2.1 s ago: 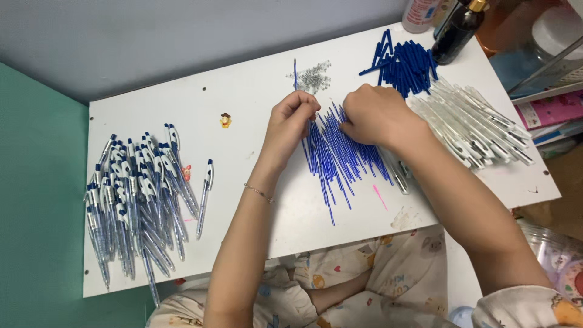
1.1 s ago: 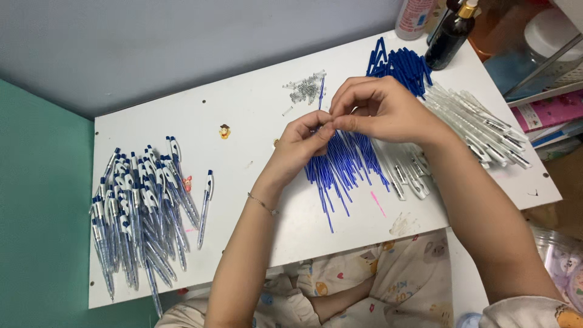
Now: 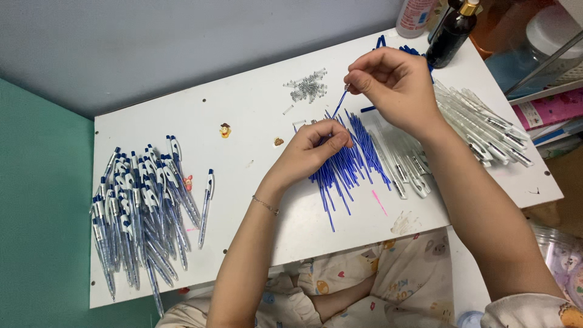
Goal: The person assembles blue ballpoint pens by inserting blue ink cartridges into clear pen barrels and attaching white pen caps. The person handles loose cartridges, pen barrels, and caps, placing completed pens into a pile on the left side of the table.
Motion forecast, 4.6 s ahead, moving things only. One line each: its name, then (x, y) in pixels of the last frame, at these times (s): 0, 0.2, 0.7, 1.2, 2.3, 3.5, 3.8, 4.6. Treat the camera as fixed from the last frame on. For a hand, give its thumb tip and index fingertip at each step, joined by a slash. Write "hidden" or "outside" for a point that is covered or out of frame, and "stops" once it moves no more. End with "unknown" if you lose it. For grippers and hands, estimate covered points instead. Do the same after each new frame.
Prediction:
blue ink cartridge: (339, 105) (336, 104) (325, 104) (332, 102) (297, 96) hidden hidden hidden
clear pen barrel with white clip: hidden hidden hidden (406, 38) (292, 92) (351, 125) (362, 131) (370, 136)
dark blue pen plunger: (369, 109) (369, 109) (369, 109) (369, 109) (369, 109) (385, 67) (375, 81) (366, 90)
small metal spring: (347, 87) (342, 89) (332, 85) (341, 86) hidden hidden hidden hidden
left hand: (346, 134)/(350, 146) (337, 123)/(345, 128) (320, 111)/(331, 110) (327, 112)/(335, 115) (283, 93)/(286, 88) (350, 125)/(356, 110) (364, 134)/(364, 125) (370, 140)/(373, 128)
right hand: (350, 75)/(352, 71) (348, 88)/(348, 53) (377, 131)/(385, 131) (445, 9)/(439, 10) (353, 94)/(351, 95) (391, 62)/(401, 41) (375, 77)/(386, 55) (359, 88)/(366, 65)

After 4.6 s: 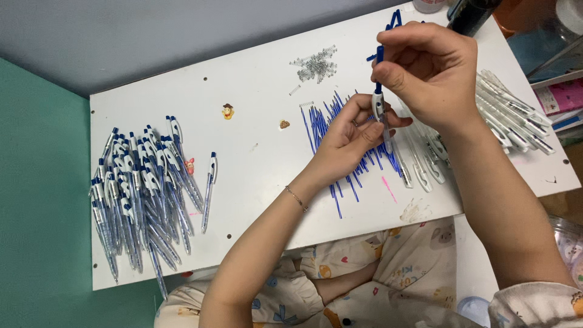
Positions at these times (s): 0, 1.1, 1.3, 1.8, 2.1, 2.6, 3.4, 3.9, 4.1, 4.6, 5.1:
clear pen barrel with white clip: (382, 120) (379, 119) (379, 119) (375, 120) (381, 116) (384, 124) (384, 124) (386, 126) (386, 126) (381, 127) (356, 99)
dark blue pen plunger: (379, 69) (381, 58) (382, 58) (374, 69) (389, 59) (381, 81) (374, 73) (388, 70) (389, 73) (370, 59) (351, 44)
left hand: (381, 125)/(385, 112) (378, 121)/(382, 107) (378, 122)/(381, 109) (375, 122)/(374, 113) (380, 124)/(384, 115) (383, 122)/(387, 102) (385, 130)/(390, 107) (384, 131)/(393, 116) (384, 131)/(395, 115) (381, 126)/(386, 109) (354, 103)/(355, 84)
right hand: (372, 67)/(381, 41) (375, 65)/(385, 46) (374, 68)/(385, 47) (369, 77)/(381, 60) (381, 66)/(394, 47) (375, 87)/(380, 72) (368, 78)/(379, 68) (380, 74)/(389, 60) (384, 79)/(386, 67) (376, 85)/(377, 75) (375, 60)/(381, 41)

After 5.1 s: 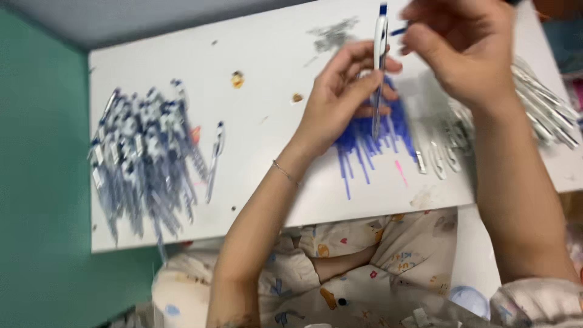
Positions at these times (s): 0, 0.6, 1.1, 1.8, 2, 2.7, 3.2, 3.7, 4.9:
clear pen barrel with white clip: (379, 73) (210, 161) (220, 161) stops
blue ink cartridge: hidden hidden hidden (354, 78) (354, 78) (385, 30) (403, 22) (427, 12) hidden
small metal spring: hidden hidden (322, 76) (329, 70) (333, 71) hidden hidden (407, 32) (440, 89)
clear pen barrel with white clip: (417, 150) (417, 150) (417, 150) (417, 150) (417, 150) (417, 150) (430, 151) (356, 69) (368, 98)
left hand: (378, 75)/(381, 54) (189, 168)/(184, 156) (263, 112)/(263, 101) (320, 66)/(321, 71) (324, 65)/(326, 71) (356, 65)/(370, 60) (421, 146)/(434, 155) (356, 74)/(367, 57) (371, 101)/(379, 94)
right hand: (405, 30)/(415, 9) (381, 71)/(378, 63) (366, 114)/(379, 109) (364, 85)/(360, 77) (364, 83)/(359, 76) (386, 36)/(386, 26) outside outside/(431, 1) unknown

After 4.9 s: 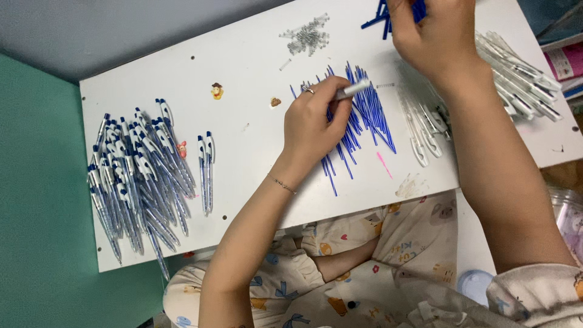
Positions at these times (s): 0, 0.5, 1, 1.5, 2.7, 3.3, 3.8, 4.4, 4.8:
blue ink cartridge: hidden outside outside (369, 6) outside (359, 1) hidden hidden hidden
small metal spring: (385, 86) (385, 86) (338, 27) (343, 29) outside hidden hidden hidden hidden
clear pen barrel with white clip: (339, 95) (328, 70) (316, 42) (318, 46) (327, 41) (330, 44) (316, 46) (291, 29) (310, 36)
left hand: (343, 98)/(349, 89) (383, 80)/(379, 83) (333, 33)/(338, 32) (337, 34)/(343, 34) (335, 40)/(341, 26) (341, 40)/(349, 29) (313, 28)/(335, 10) (321, 23)/outside (337, 35)/outside

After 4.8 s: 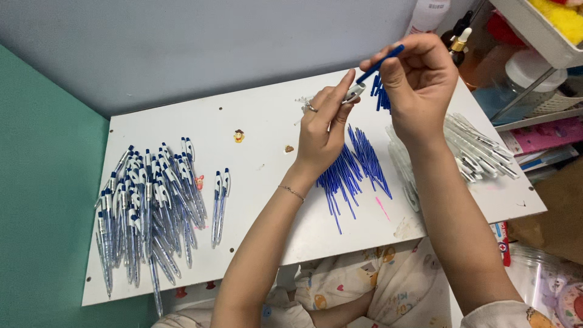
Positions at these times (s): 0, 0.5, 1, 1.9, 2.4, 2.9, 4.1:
clear pen barrel with white clip: (335, 98) (336, 107) (327, 106) stops
dark blue pen plunger: (380, 64) (383, 75) (389, 71) (383, 84) stops
left hand: (349, 102)/(350, 73) (352, 109)/(355, 81) (336, 104)/(344, 97) (330, 102)/(342, 98) (331, 100)/(340, 98) (337, 102)/(345, 97) (333, 101)/(341, 97)
right hand: (386, 59)/(396, 53) (382, 76)/(394, 64) (398, 74)/(398, 65) (389, 79)/(380, 83) (383, 80)/(373, 82) (389, 82)/(382, 79) (396, 79)/(383, 80)

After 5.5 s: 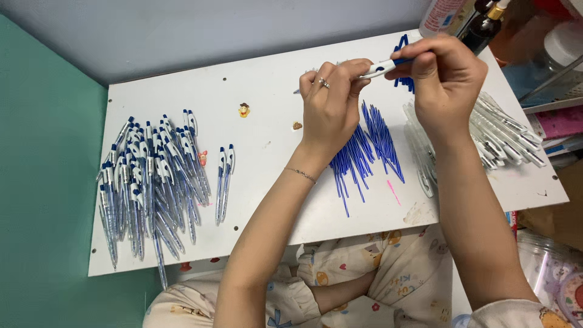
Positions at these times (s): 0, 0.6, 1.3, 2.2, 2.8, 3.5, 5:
clear pen barrel with white clip: (350, 78) (354, 81) (355, 87) (230, 160) (227, 170) (224, 181) (224, 181)
dark blue pen plunger: (408, 59) (405, 60) hidden (238, 136) hidden hidden hidden
left hand: (357, 75)/(367, 70) (364, 75)/(368, 69) (363, 80)/(365, 76) (231, 156)/(229, 154) (238, 148)/(233, 141) (304, 94)/(305, 93) (336, 87)/(336, 85)
right hand: (423, 54)/(406, 54) (411, 56)/(391, 54) (399, 57)/(381, 57) (351, 90)/(348, 83) (335, 140)/(350, 140) (344, 130)/(350, 131) (340, 104)/(339, 106)

